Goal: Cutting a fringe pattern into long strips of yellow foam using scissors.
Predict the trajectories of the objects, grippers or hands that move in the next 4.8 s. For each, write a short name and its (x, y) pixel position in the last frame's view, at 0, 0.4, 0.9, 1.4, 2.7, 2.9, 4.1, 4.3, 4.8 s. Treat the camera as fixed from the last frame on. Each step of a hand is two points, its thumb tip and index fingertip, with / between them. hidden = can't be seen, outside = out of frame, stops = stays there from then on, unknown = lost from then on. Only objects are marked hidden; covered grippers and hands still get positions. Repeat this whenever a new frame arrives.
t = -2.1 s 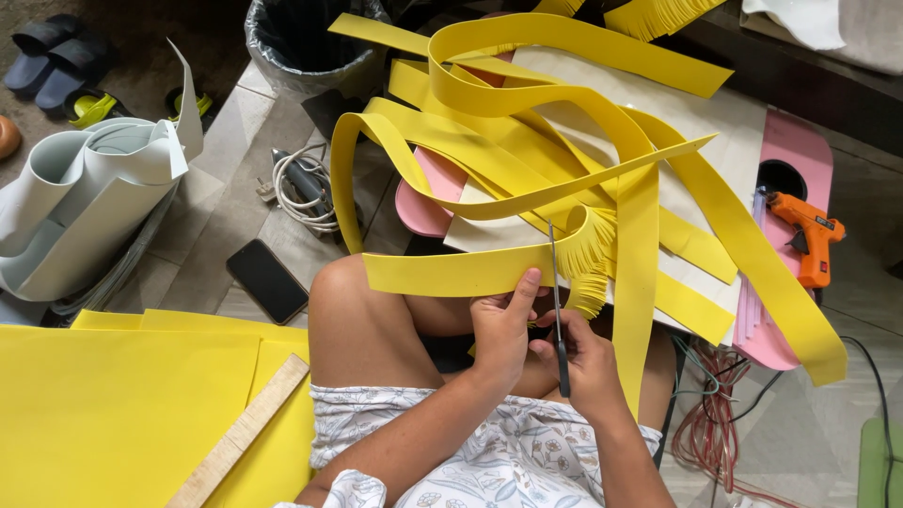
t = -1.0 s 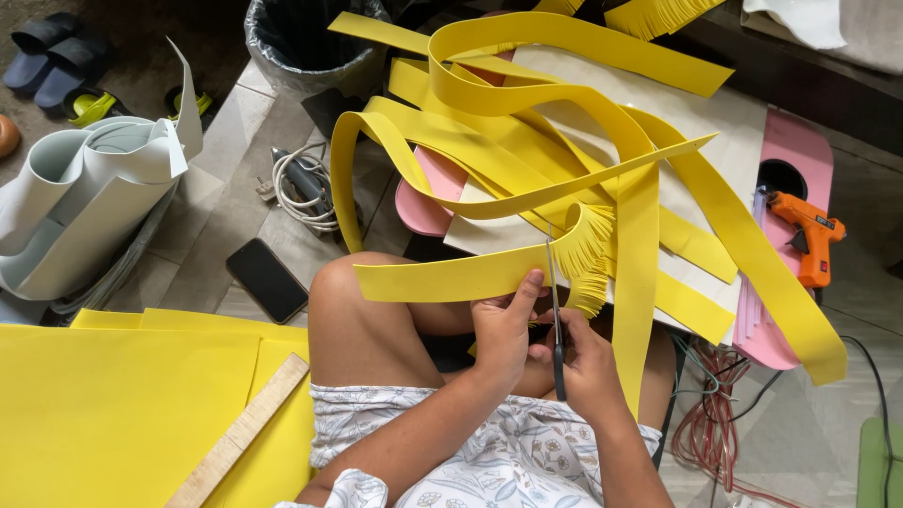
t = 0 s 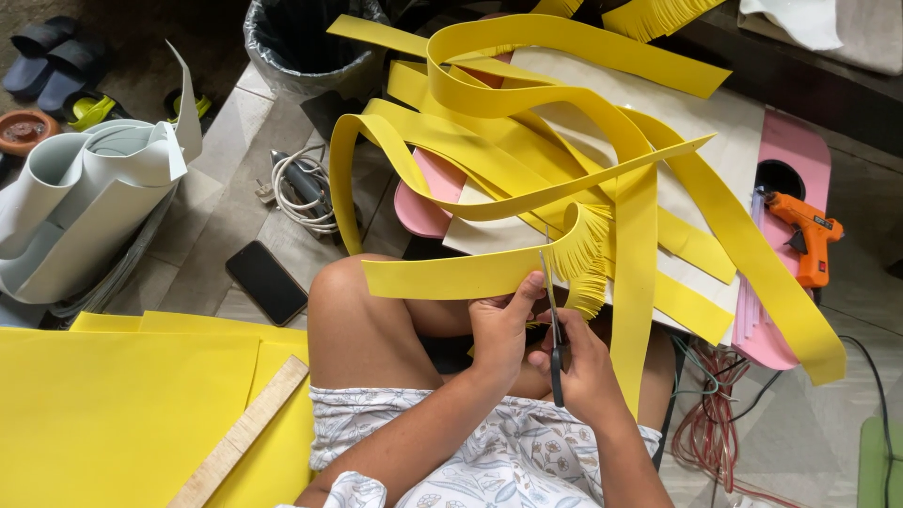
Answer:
black-handled scissors: (555, 325) (555, 315) (555, 315) (561, 311) (577, 299) (570, 312) stops
partly fringed yellow foam strip: (535, 267) (535, 263) (539, 260) (544, 257) (556, 242) (556, 245) (556, 249) (560, 250) (554, 244)
left hand: (536, 278)/(539, 281) (536, 276)/(537, 279) (534, 272)/(539, 276) (539, 268)/(542, 273) (554, 262)/(557, 266) (550, 256)/(552, 263) (559, 261)/(559, 268) (561, 264)/(559, 272) (549, 258)/(550, 269)
right hand: (525, 357)/(543, 320) (530, 346)/(545, 325) (527, 348)/(541, 321) (537, 340)/(548, 322) (559, 341)/(549, 307) (550, 344)/(546, 312) (548, 342)/(546, 315) (551, 343)/(551, 318) (557, 349)/(549, 320)

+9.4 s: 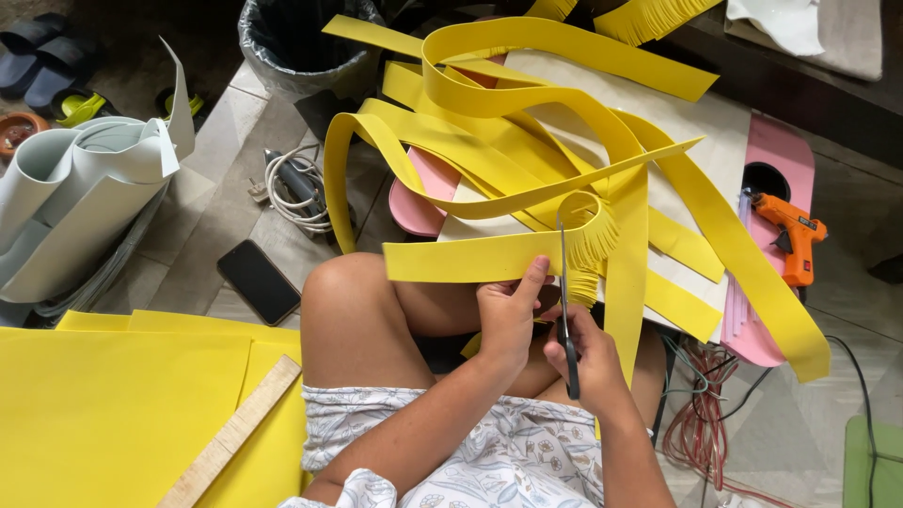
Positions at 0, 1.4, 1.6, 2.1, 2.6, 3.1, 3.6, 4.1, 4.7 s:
left hand: (544, 263)/(540, 263) (547, 268)/(547, 273) stops

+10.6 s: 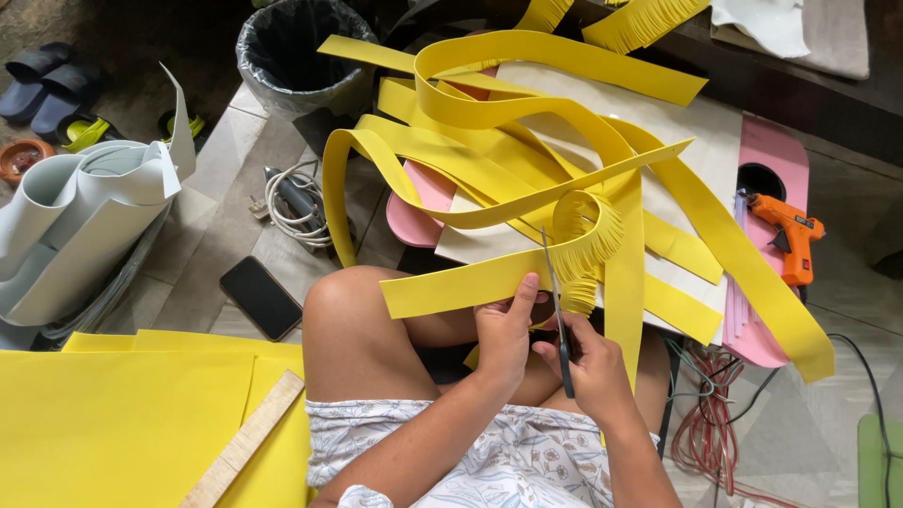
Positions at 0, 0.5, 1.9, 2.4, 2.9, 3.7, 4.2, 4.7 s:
black-handled scissors: (557, 313) (558, 316) (587, 398) (594, 414) (605, 447) (594, 445) (578, 384) hidden
partly fringed yellow foam strip: (538, 267) (538, 266) (569, 340) (587, 376) (600, 465) (592, 465) (572, 363) (547, 309)
left hand: (531, 281)/(534, 285) (536, 281)/(535, 281) (569, 361)/(566, 355) (584, 398)/(580, 381) (601, 487)/(600, 483) (587, 485)/(589, 493) (562, 380)/(563, 386) (526, 299)/(517, 278)
right hand: (532, 350)/(552, 325) (534, 352)/(554, 328) (558, 438)/(571, 410) (569, 453)/(574, 422) (584, 480)/(575, 431) (573, 482)/(565, 438) (562, 411)/(550, 381) unknown

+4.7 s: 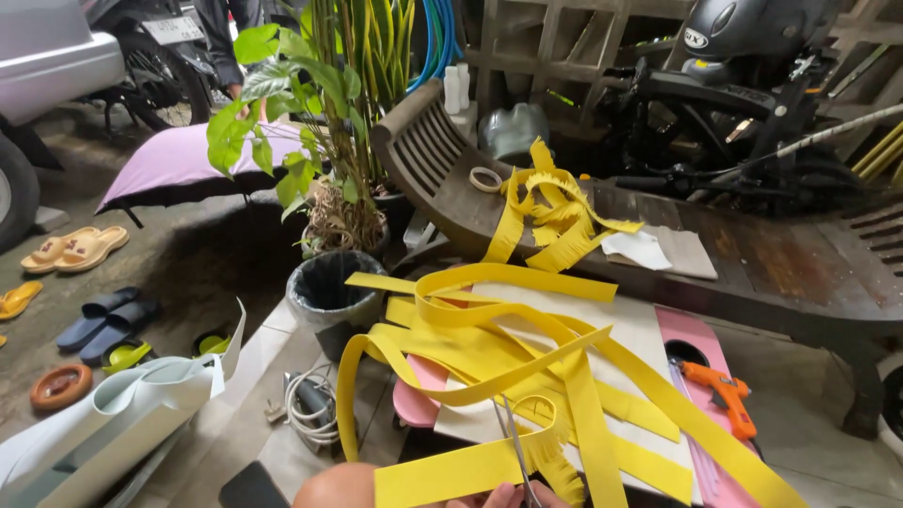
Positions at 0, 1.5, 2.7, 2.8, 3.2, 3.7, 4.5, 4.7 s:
black-handled scissors: hidden (534, 481) (535, 446) (533, 445) (531, 441) (529, 446) stops
partly fringed yellow foam strip: (508, 459) (548, 466) (528, 385) (526, 387) (519, 387) stops
left hand: (488, 449)/(480, 431) (519, 478)/(519, 451) (510, 389)/(511, 393) (512, 390)/(513, 395) (510, 389)/(508, 394) (509, 394)/(509, 396) stops

